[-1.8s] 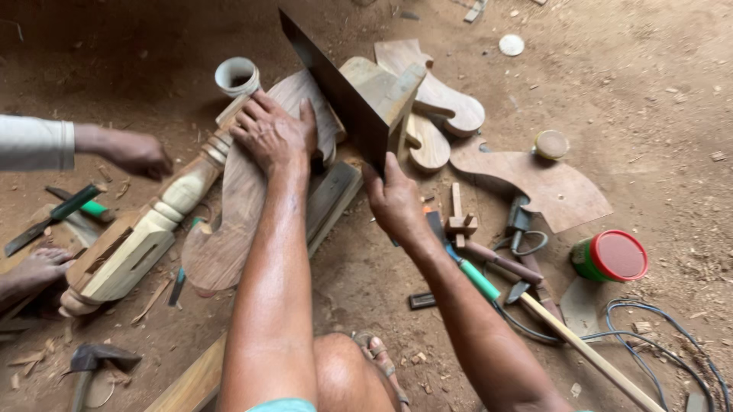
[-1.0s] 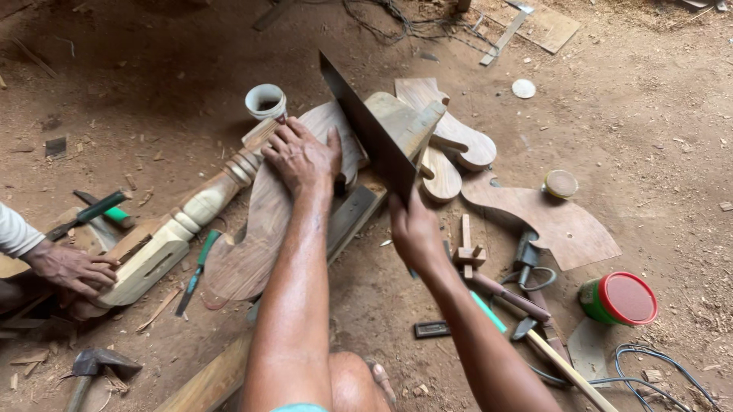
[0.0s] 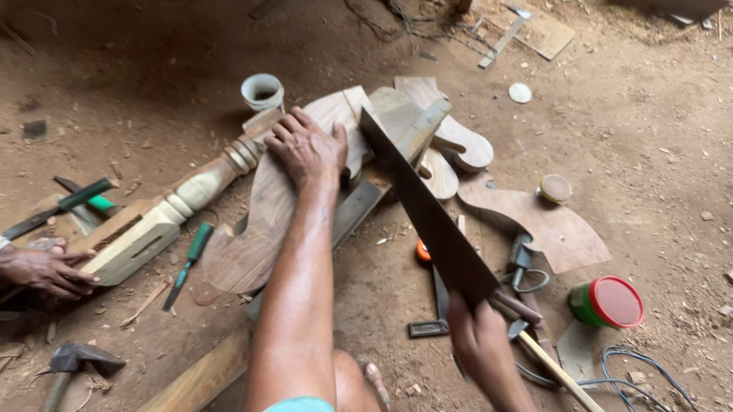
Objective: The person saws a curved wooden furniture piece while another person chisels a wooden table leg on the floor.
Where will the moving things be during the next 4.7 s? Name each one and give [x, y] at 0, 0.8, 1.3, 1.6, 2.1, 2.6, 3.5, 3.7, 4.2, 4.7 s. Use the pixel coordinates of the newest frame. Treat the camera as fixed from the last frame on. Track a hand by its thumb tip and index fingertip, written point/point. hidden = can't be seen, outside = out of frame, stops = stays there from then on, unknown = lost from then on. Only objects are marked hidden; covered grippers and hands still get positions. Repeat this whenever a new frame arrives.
hand saw with blue handle: [435, 223] [381, 133] [375, 117] [444, 250] [438, 261] [409, 194] [424, 227] [422, 210] [445, 249] [441, 245]
right hand: [458, 297]/[451, 296] [401, 199]/[404, 198] [394, 177]/[391, 161] [464, 323]/[459, 345] [459, 334]/[454, 329] [427, 271]/[424, 285] [447, 311]/[443, 314] [443, 281]/[439, 279] [460, 327]/[456, 321] [462, 318]/[458, 310]

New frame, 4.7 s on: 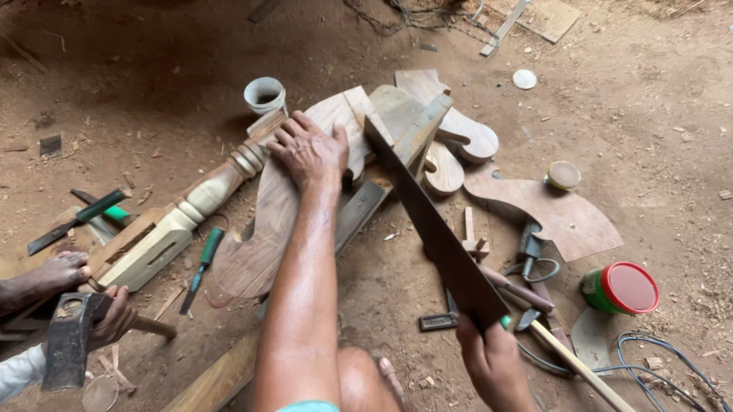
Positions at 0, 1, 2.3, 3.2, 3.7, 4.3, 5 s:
hand saw with blue handle: [443, 240] [401, 171] [424, 226] [499, 285] [490, 293] [485, 294] [473, 306]
curved wooden furniture piece: [277, 200] [268, 198] [268, 200] [339, 134] [342, 143] [341, 143] [342, 127]
left hand: [338, 124]/[293, 116] [332, 119]/[286, 112] [331, 119]/[281, 108] [338, 141]/[319, 110] [337, 169]/[329, 121] [343, 173]/[327, 117] [457, 134]/[441, 92]
right hand: [468, 311]/[463, 304] [421, 242]/[422, 240] [443, 304]/[441, 312] [494, 343]/[496, 336] [487, 349]/[486, 343] [482, 349]/[483, 342] [471, 371]/[477, 364]

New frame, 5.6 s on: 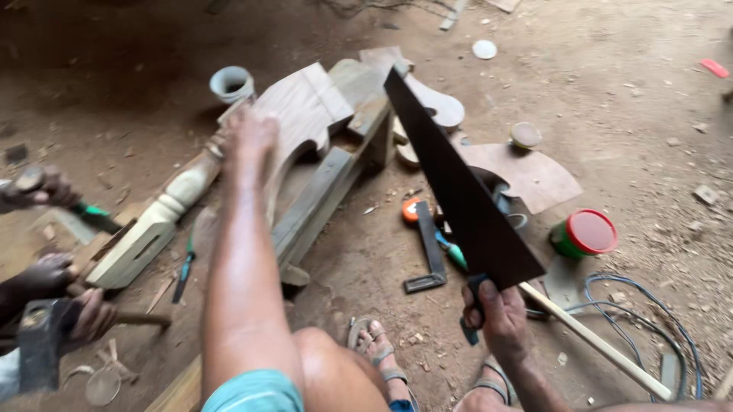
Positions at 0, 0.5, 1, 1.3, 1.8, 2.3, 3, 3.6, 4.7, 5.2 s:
hand saw with blue handle: [464, 200] [401, 194] [392, 201] [372, 165] [362, 161] [345, 126] [387, 210] [331, 114] [458, 246] [426, 233]
curved wooden furniture piece: [278, 143] [233, 180] [250, 165] [249, 161] [246, 161] [248, 160] [246, 160] [243, 164] [274, 132] [229, 149]
left hand: [270, 120]/[236, 100] [303, 118]/[236, 105] [301, 114]/[232, 100] [303, 114]/[234, 100] [299, 114]/[231, 103] [301, 112]/[233, 99] [298, 114]/[233, 100] [299, 112]/[230, 101] [290, 117]/[236, 94] [249, 148]/[238, 147]
right hand: [480, 286]/[469, 295] [433, 264]/[428, 273] [423, 271]/[418, 263] [403, 230]/[400, 226] [391, 222]/[392, 211] [372, 181]/[372, 174] [418, 278]/[419, 292] [359, 173]/[362, 167] [473, 315]/[470, 302] [431, 283]/[438, 276]

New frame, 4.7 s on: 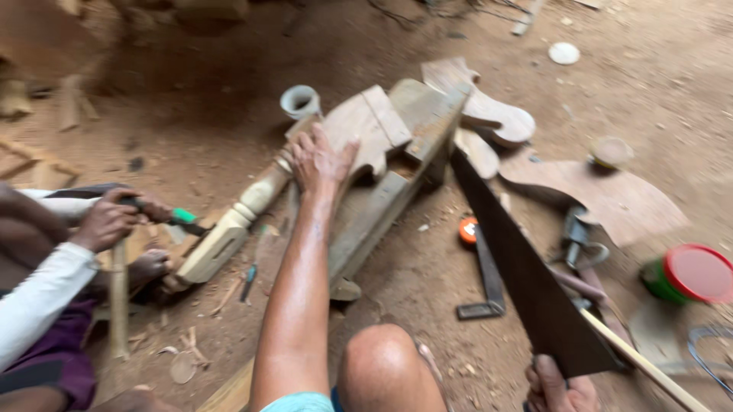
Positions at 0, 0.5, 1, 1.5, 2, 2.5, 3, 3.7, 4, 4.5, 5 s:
hand saw with blue handle: [529, 280] [498, 259] [479, 237] [395, 248] [321, 258] [494, 269] [500, 277] [525, 255] [476, 235] [450, 269] [453, 277]
curved wooden furniture piece: [334, 166] [303, 177] [275, 306] outside outside outside outside outside outside outside hidden
small wooden workbench: [389, 183] [389, 183] [389, 183] [389, 183] [389, 183] [389, 183] [389, 183] [480, 199] [395, 184] [361, 171] [371, 165]
left hand: [358, 142]/[312, 122] [320, 170]/[312, 168] [366, 203]/[321, 174] [238, 407]/[213, 397] outside outside outside [374, 280]/[366, 256] [305, 235]/[303, 224] [284, 226]/[276, 216] [382, 223]/[361, 178]
right hand: [543, 362]/[541, 346] [497, 315]/[506, 308] [441, 308]/[451, 307] [354, 343]/[360, 340] [339, 326]/[341, 325] [490, 320]/[494, 319] [491, 324]/[494, 324] [493, 296]/[500, 281] [486, 287]/[489, 278] [492, 325]/[498, 300] [506, 288]/[519, 272]

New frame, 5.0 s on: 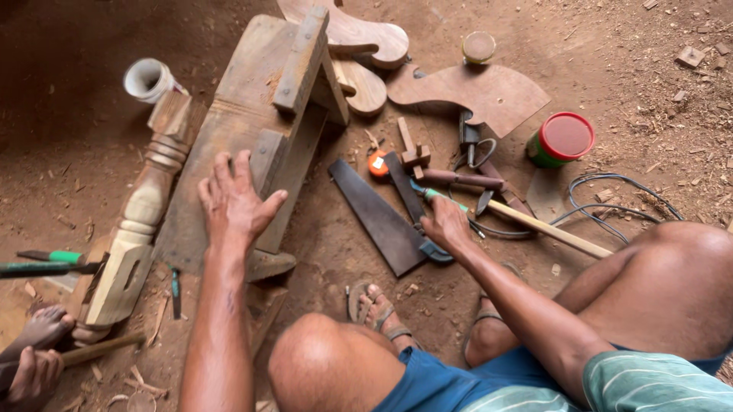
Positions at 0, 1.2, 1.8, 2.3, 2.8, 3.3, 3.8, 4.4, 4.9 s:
hand saw with blue handle: [380, 220] [380, 220] [380, 220] [380, 220] [380, 220] [380, 204] [385, 197] [401, 146] [382, 137]
curved wooden furniture piece: [349, 30] hidden hidden [314, 184] [261, 153] [247, 142] [223, 158] [233, 148] [236, 142]
small wooden workbench: [252, 132] hidden hidden [299, 146] stops
right hand: [424, 219]/[432, 200] [401, 117]/[406, 119] [449, 154]/[457, 151] [360, 215]/[363, 193] [400, 213]/[407, 199] [428, 254]/[431, 234] [419, 248]/[427, 235] [420, 229]/[422, 226] [415, 229]/[415, 223]

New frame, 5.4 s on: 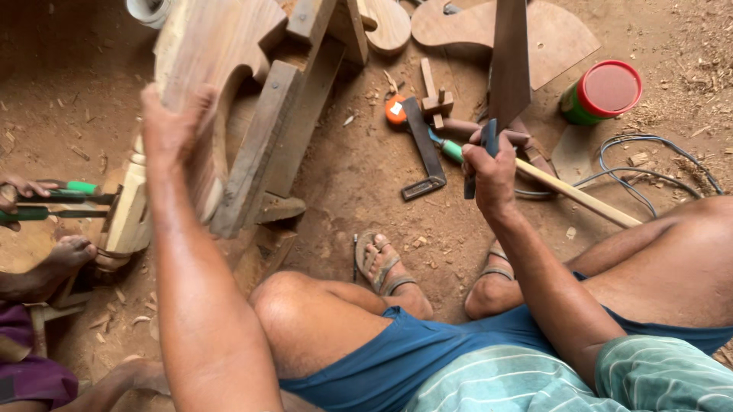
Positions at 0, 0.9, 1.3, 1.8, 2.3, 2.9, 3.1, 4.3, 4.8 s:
hand saw with blue handle: [510, 63] [547, 97] [529, 102] [524, 98] [530, 90] [359, 81] [336, 105] outside outside
curved wooden furniture piece: [200, 74] [162, 82] [151, 101] [161, 102] [178, 89] [194, 94] [199, 92] [210, 97] [206, 113]
left hand: [217, 103]/[163, 93] [165, 118]/[126, 133] [154, 132]/[109, 124] [172, 131]/[118, 121] [201, 118]/[134, 98] [231, 86]/[179, 60] [241, 87]/[186, 45] [203, 18]/outside [198, 20]/outside
right hand: [469, 152]/[472, 148] [476, 140]/[484, 140] [471, 139]/[479, 141] [478, 134]/[486, 136] [478, 137]/[485, 141] [451, 172]/[454, 172] [441, 188]/[442, 192] [350, 100]/[336, 113] [327, 102]/[321, 118]

